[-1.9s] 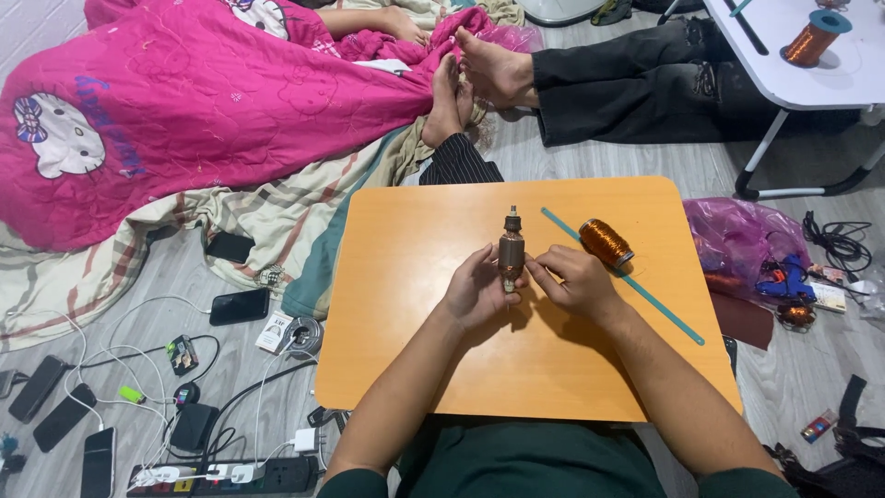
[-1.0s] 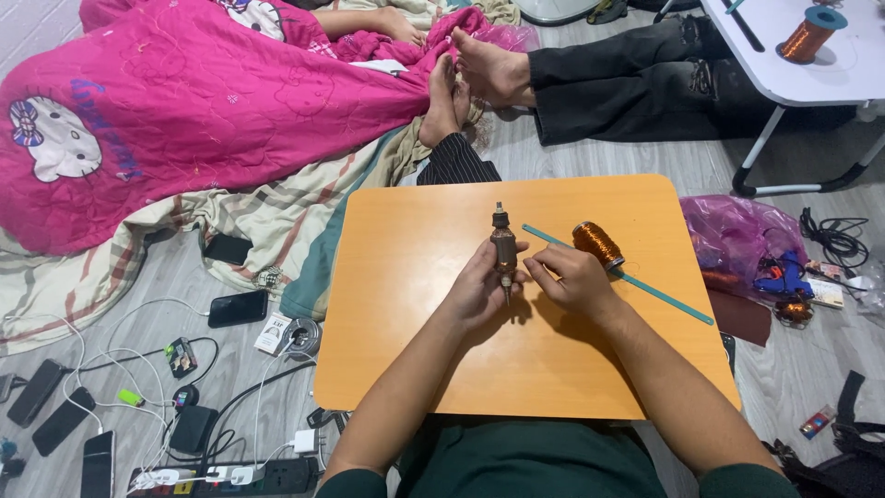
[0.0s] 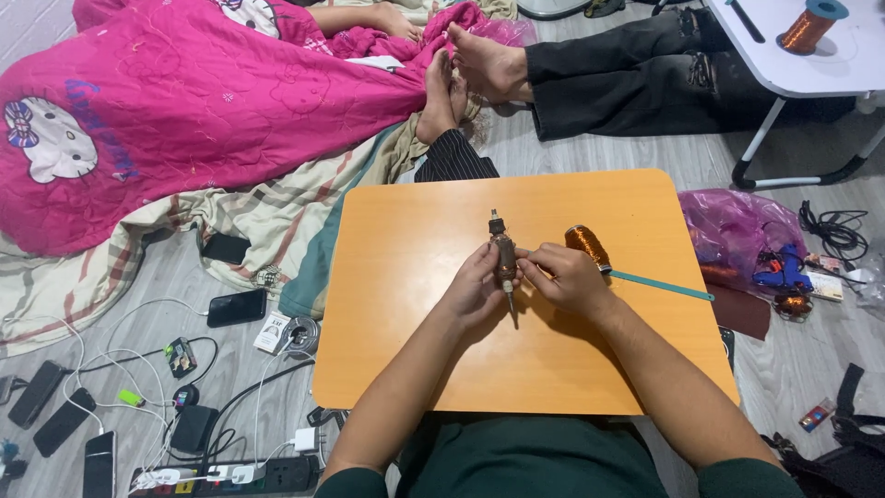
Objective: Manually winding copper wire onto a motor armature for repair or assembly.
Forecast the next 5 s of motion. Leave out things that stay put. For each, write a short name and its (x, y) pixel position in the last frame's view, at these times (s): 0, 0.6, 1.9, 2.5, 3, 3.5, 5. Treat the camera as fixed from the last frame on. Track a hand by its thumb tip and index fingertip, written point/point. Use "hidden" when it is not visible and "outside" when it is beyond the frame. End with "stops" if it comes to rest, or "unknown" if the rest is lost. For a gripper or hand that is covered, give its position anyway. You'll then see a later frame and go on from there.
left hand: (493, 245)/(511, 245) (485, 241)/(515, 239) (485, 240)/(505, 238) (482, 238)/(504, 238) (481, 239)/(508, 235) (478, 238)/(499, 242) (476, 233)/(501, 242)

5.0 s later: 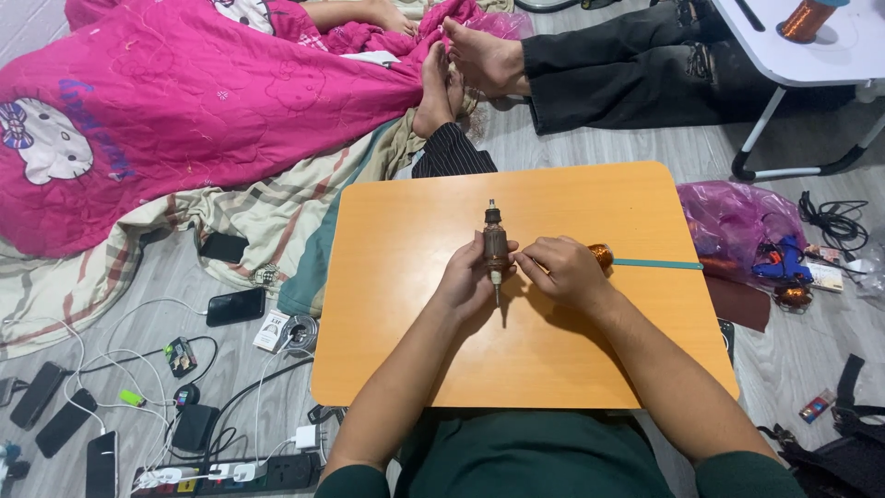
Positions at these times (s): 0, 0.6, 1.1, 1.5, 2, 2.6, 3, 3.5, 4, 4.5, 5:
left hand: (475, 230)/(500, 239) (470, 230)/(498, 231) (473, 231)/(501, 233) (473, 232)/(498, 230) (473, 234)/(492, 229) (468, 226)/(495, 245) (491, 235)/(505, 244) (492, 237)/(500, 248) (487, 235)/(498, 246) (491, 234)/(502, 246) (495, 233)/(509, 246)

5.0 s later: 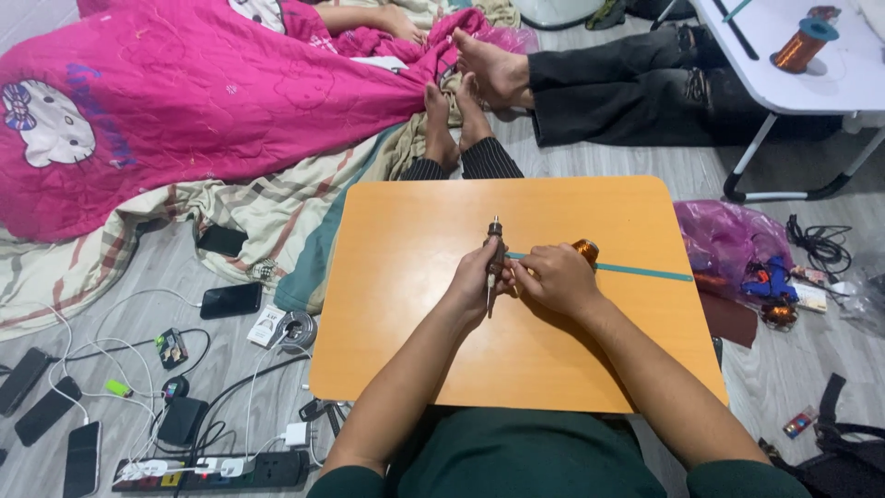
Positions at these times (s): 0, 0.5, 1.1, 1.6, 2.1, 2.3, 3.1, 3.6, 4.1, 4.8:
motor armature: (494, 260) (495, 256) (498, 260) (498, 258) (499, 257) (498, 258) (500, 257) (499, 245) stops
left hand: (494, 237)/(507, 251) (496, 236)/(509, 249) (497, 240)/(511, 254) (499, 239)/(512, 252) (501, 238)/(513, 251) (500, 236)/(513, 251) (499, 235)/(513, 250) (495, 235)/(511, 230) stops

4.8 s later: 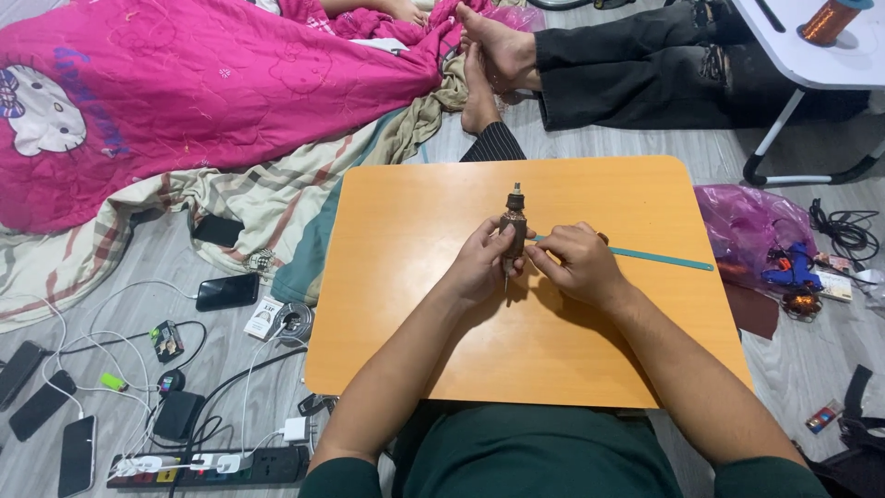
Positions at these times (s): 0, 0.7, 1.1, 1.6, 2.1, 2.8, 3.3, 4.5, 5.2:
right hand: (528, 247)/(540, 259) (532, 246)/(543, 256) (532, 245)/(542, 255) (535, 244)/(547, 254) (540, 239)/(552, 254) (538, 239)/(550, 254) (540, 240)/(551, 250) stops

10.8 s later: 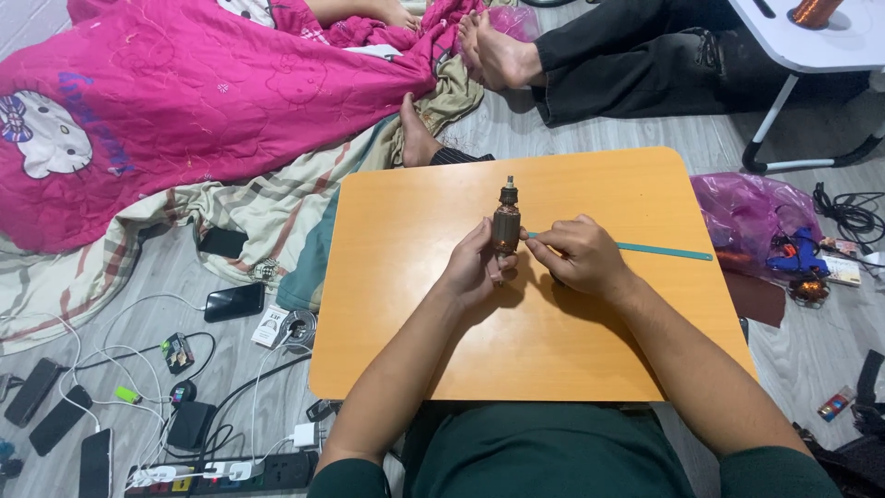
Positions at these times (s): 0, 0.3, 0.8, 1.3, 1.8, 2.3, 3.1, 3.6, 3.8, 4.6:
left hand: (484, 215)/(505, 217) (496, 219)/(503, 220) (497, 223)/(517, 224) (501, 223)/(519, 216) (495, 223)/(506, 225) (499, 220)/(510, 230) (498, 223)/(517, 241) stops
right hand: (531, 242)/(534, 250) (529, 241)/(534, 251) (533, 241)/(532, 237) (537, 239)/(538, 228) (538, 241)/(534, 231) (531, 249)/(526, 240) (531, 252)/(533, 250) stops

